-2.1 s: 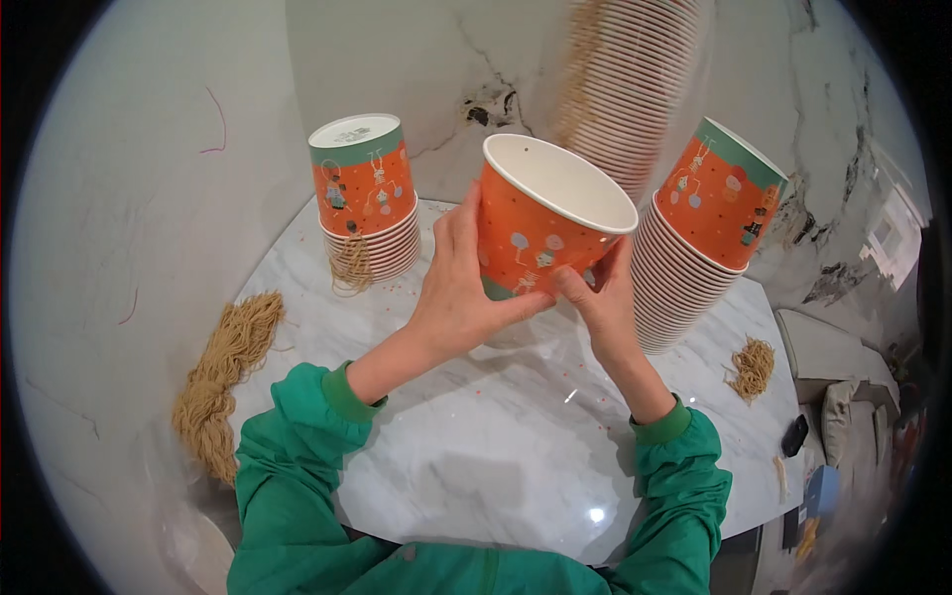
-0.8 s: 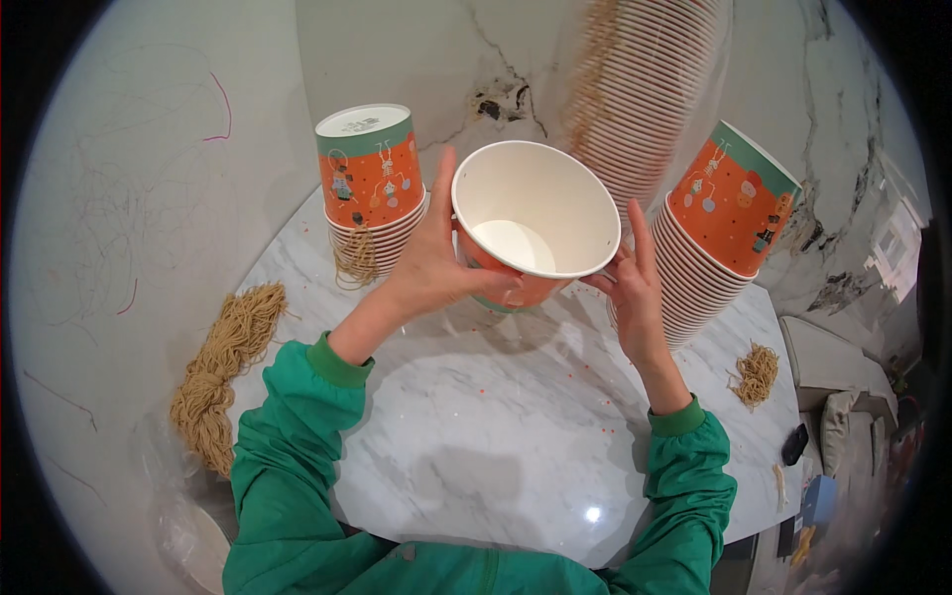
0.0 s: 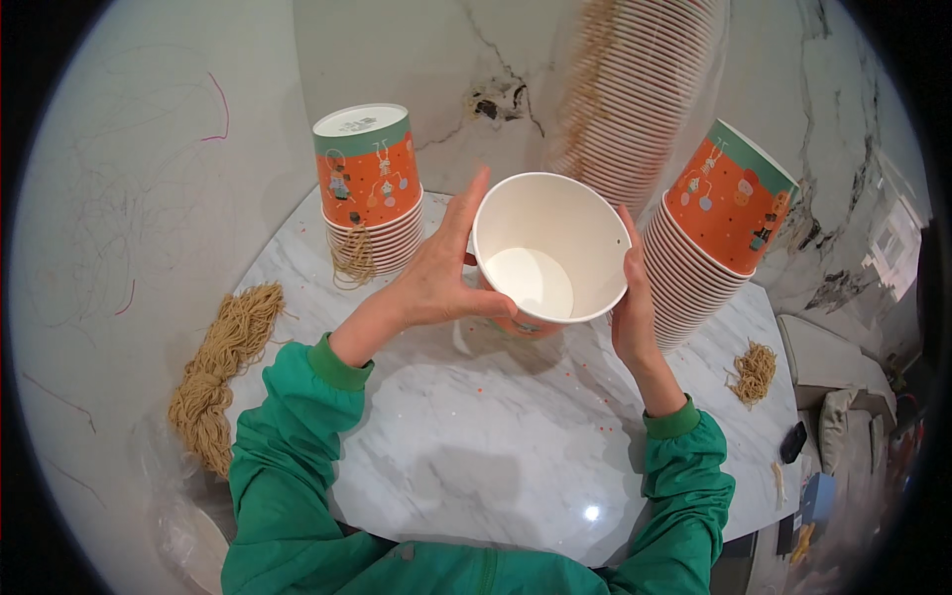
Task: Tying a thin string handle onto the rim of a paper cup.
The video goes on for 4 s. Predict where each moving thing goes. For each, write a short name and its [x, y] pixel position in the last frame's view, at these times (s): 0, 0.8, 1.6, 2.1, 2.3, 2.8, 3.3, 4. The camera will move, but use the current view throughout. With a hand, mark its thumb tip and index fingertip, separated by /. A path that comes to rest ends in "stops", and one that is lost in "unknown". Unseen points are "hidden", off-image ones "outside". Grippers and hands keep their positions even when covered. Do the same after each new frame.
orange paper cup: [546, 254] [541, 226] [535, 231] [531, 227] [547, 242] [547, 256] [537, 271] [529, 261]
left hand: [514, 311]/[480, 169] [529, 306]/[485, 224] [498, 288]/[482, 206] [504, 279]/[471, 202] [523, 292]/[486, 206] [513, 288]/[451, 139] [508, 291]/[461, 146] [509, 283]/[454, 149]
right hand: [632, 250]/[623, 210] [614, 252]/[633, 209] [563, 325]/[600, 286] [569, 292]/[646, 197] [557, 307]/[653, 201] [584, 309]/[645, 198] [587, 315]/[626, 204] [586, 288]/[624, 204]

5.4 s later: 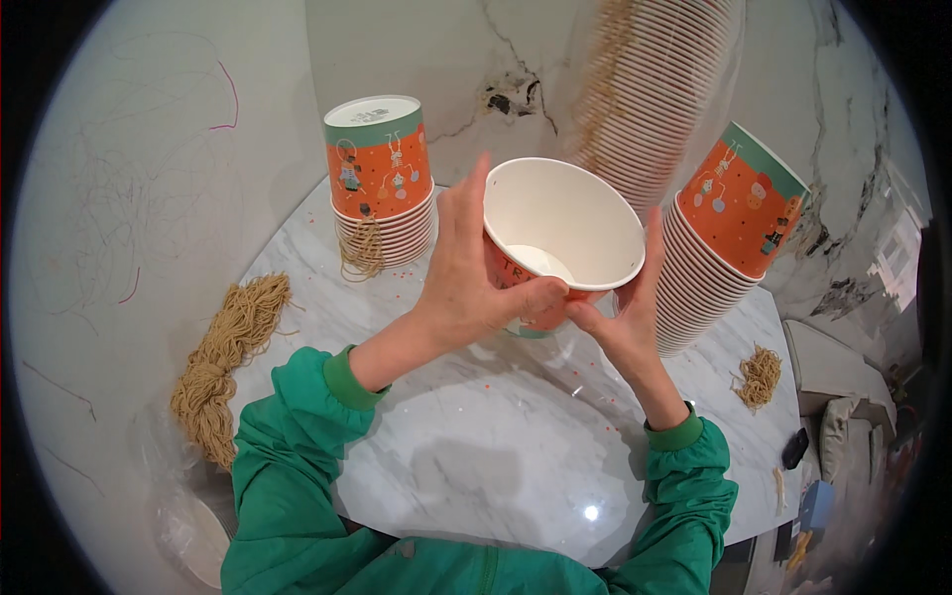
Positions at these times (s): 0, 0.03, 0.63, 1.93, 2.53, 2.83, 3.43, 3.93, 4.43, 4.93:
orange paper cup: [558, 245] [556, 245] [549, 263] [543, 257] [557, 265] [560, 260] [560, 242] [540, 252] [534, 267] [532, 267]
left hand: [559, 295]/[483, 160] [557, 294]/[481, 160] [502, 202]/[490, 186] [491, 214]/[486, 203] [497, 228]/[507, 216] [521, 257]/[509, 230] [534, 292]/[520, 249] [510, 301]/[524, 274] [509, 300]/[505, 285] [514, 300]/[507, 290]
right hand: [560, 307]/[654, 210] [560, 307]/[655, 210] [577, 327]/[645, 211] [547, 306]/[614, 215] [597, 281]/[635, 202] [598, 278]/[637, 198] [568, 310]/[557, 275] [570, 311]/[565, 297] [575, 305]/[580, 295] [579, 304]/[588, 288]

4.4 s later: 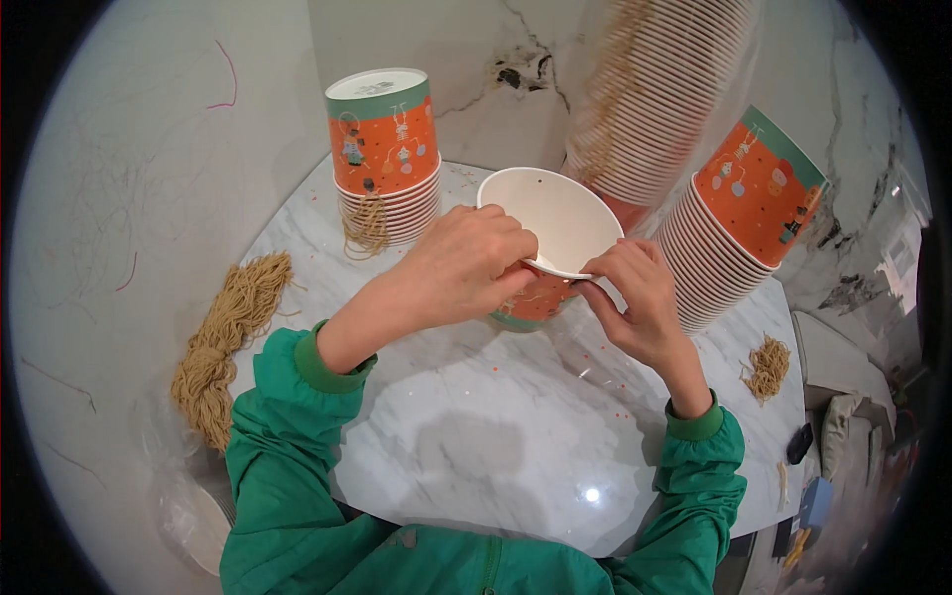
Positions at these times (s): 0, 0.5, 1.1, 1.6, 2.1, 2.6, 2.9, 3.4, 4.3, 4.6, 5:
thin tan string: hidden hidden hidden hidden hidden hidden [736, 364] [697, 362] [669, 367] [668, 368] [635, 388]
left hand: [520, 279]/[516, 264] [524, 280]/[517, 269] [515, 284]/[511, 272] [516, 288]/[509, 270] [546, 317]/[572, 273] [599, 371]/[612, 346] [611, 364]/[619, 338] [627, 364]/[632, 344] [609, 367]/[606, 366] [578, 368]/[571, 368] [544, 360]/[543, 359]
right hand: [588, 286]/[594, 276] [591, 285]/[601, 269] [584, 290]/[587, 267] [628, 345]/[632, 322] [754, 357]/[754, 356] [743, 363]/[746, 360] [716, 356]/[718, 353] [661, 355]/[668, 331] [689, 368]/[692, 351] [750, 378]/[750, 367] [739, 376]/[737, 356]

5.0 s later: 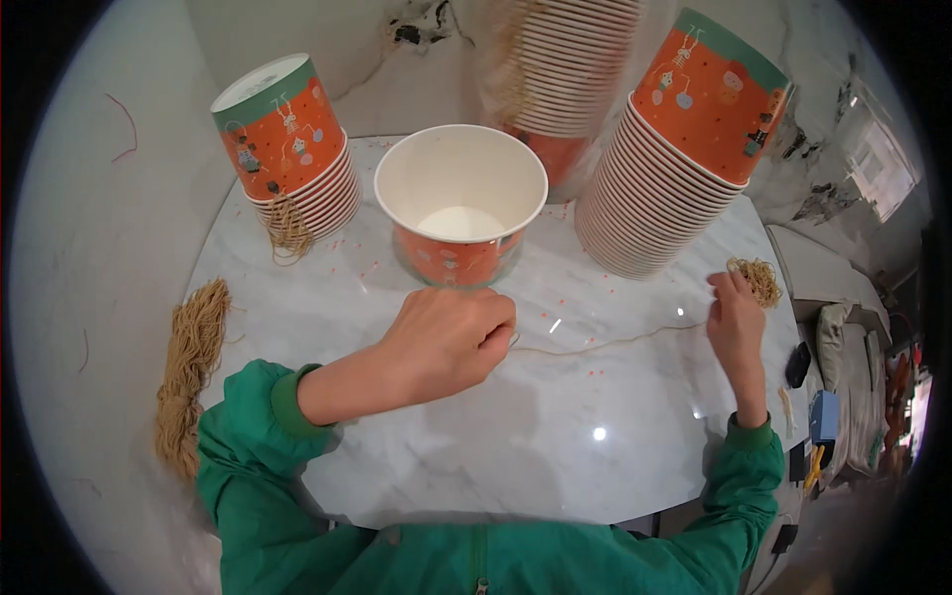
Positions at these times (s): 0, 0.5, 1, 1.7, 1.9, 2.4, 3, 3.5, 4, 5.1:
orange paper cup: [460, 205] [460, 205] [460, 205] [460, 205] [460, 205] [460, 205] [455, 207] [445, 214] [442, 216] [430, 228]
thin tan string: [602, 345] [626, 342] stops
left hand: [494, 332]/[492, 332] [491, 311]/[486, 304] [465, 292]/[474, 274] [485, 305]/[493, 291] [483, 302]/[487, 295] [482, 298]/[486, 289] [469, 249]/[482, 234] [487, 257]/[490, 243] [487, 261]/[492, 243] [483, 247]/[482, 251]
right hand: [721, 305]/[715, 283] [517, 317]/[510, 290] [523, 301]/[524, 296] [519, 305]/[522, 297] [519, 307]/[522, 289] [518, 302]/[523, 292] [516, 262]/[527, 258] [515, 257]/[527, 256] [510, 259]/[522, 255] [508, 253]/[510, 263]

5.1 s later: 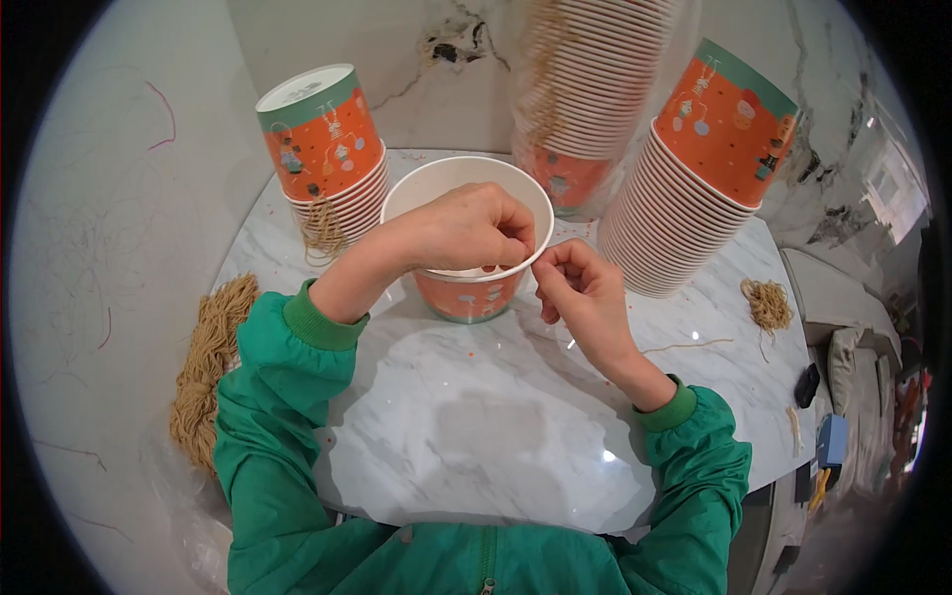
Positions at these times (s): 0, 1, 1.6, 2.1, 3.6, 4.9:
orange paper cup: [467, 238] [462, 234] [519, 229] [526, 220] [520, 222] [518, 216]
thin tan string: [644, 351] [538, 303] [533, 303] [549, 287] [539, 282] [528, 298]
left hand: [515, 258]/[514, 262] [493, 304]/[500, 295] [483, 294]/[493, 290] [571, 469]/[581, 449] [237, 578]/[221, 559] [523, 250]/[521, 254]
right hand: [538, 265]/[540, 275] [531, 275]/[506, 286] [532, 284]/[525, 290] [544, 268]/[534, 275] [552, 267]/[541, 268] [527, 285]/[520, 291]

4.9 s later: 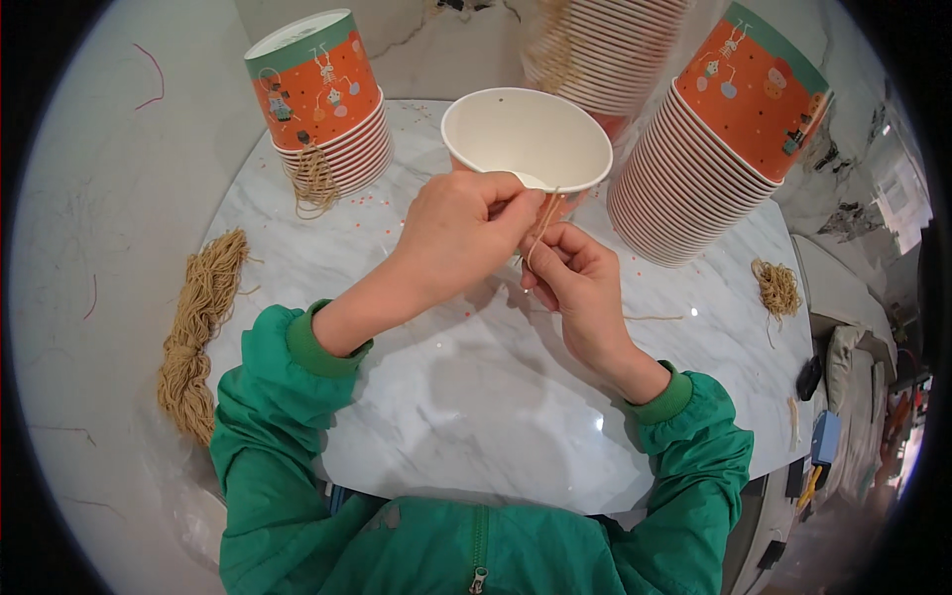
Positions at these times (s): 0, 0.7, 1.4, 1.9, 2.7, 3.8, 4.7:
thin tan string: [531, 256] [535, 221] [542, 240] [535, 223] [516, 218] [496, 200] [509, 200]
left hand: [527, 203]/[524, 208] [526, 230]/[521, 228] [519, 201]/[521, 203] [525, 214]/[527, 216] [502, 193]/[505, 203] [476, 218]/[478, 206] [477, 223]/[489, 208]
right hand: [531, 241]/[522, 247] [528, 245]/[520, 248] [555, 236]/[548, 224] [550, 237]/[545, 225] [523, 231]/[529, 231] [511, 212]/[510, 204] [518, 216]/[513, 204]

